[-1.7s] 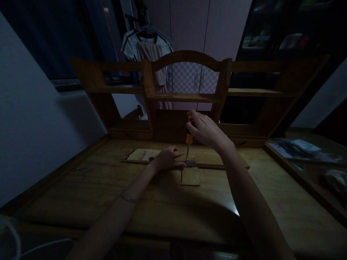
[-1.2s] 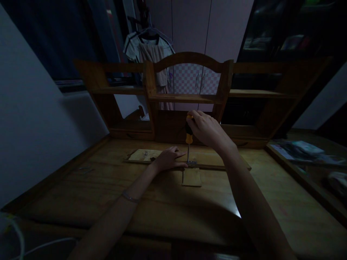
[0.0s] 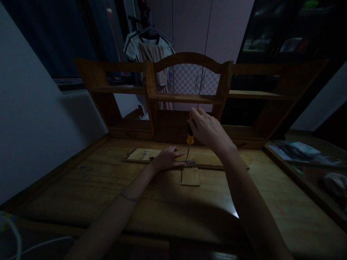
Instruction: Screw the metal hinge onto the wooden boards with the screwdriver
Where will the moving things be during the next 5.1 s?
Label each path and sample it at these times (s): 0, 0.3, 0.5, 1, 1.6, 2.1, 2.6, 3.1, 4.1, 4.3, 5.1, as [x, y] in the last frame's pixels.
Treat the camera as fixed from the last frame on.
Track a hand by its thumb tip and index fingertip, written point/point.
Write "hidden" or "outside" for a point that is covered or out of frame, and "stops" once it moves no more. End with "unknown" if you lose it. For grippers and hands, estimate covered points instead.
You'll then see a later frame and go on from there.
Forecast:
right hand: [192, 120]/[191, 117] [193, 121]/[192, 120] [198, 122]/[191, 119] [198, 129]/[189, 123] [197, 129]/[188, 120] [198, 128]/[188, 120] [199, 124]/[193, 119] [191, 121]/[190, 118] [189, 128]/[187, 118] stops

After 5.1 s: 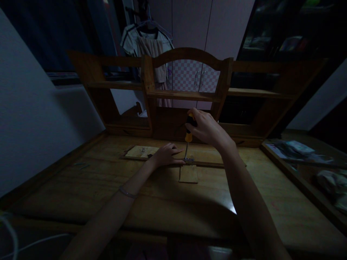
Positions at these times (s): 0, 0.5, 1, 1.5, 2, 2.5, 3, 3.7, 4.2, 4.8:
yellow and black screwdriver: [189, 137] [189, 137] [196, 133] [196, 137] stops
right hand: [190, 124]/[188, 116] [190, 125]/[187, 117] [198, 120]/[198, 115] [196, 124]/[197, 119] [197, 123]/[198, 119] [197, 123]/[198, 120] [196, 123]/[199, 119] [196, 121]/[195, 117] stops

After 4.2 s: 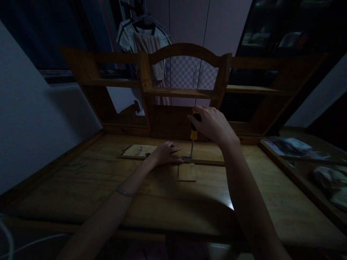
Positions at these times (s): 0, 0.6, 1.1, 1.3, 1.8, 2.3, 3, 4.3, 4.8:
yellow and black screwdriver: [194, 135] [194, 135] [194, 136] [195, 136] [196, 136] [196, 135] [201, 132] [197, 136] [196, 135]
right hand: [193, 116]/[195, 115] [192, 118]/[193, 115] [192, 117]/[192, 114] [189, 118]/[193, 114] [192, 120]/[192, 116] [194, 120]/[192, 117] [204, 114]/[199, 109] [196, 118]/[194, 116] [194, 120]/[193, 115]

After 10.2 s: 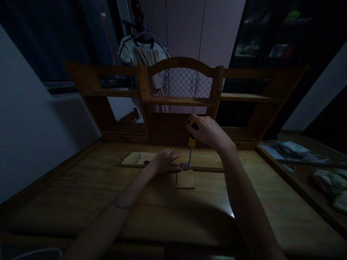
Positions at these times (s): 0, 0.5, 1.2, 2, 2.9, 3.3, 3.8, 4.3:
left hand: [181, 170]/[181, 154] [187, 169]/[189, 166] [187, 168]/[189, 167] [186, 171]/[184, 154] stops

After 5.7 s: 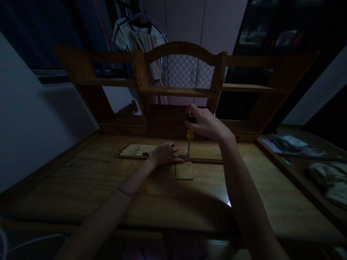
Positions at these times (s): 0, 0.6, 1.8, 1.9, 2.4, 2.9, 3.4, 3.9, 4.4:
yellow and black screwdriver: [190, 134] [192, 133] [192, 135] [193, 134] [209, 125] [241, 185] [235, 184] stops
right hand: [188, 123]/[188, 115] [191, 122]/[190, 114] [192, 124]/[190, 118] [193, 121]/[192, 116] [222, 117]/[221, 107] [265, 193]/[266, 187] [253, 191]/[257, 181] [179, 177]/[194, 160] [176, 183]/[189, 163]

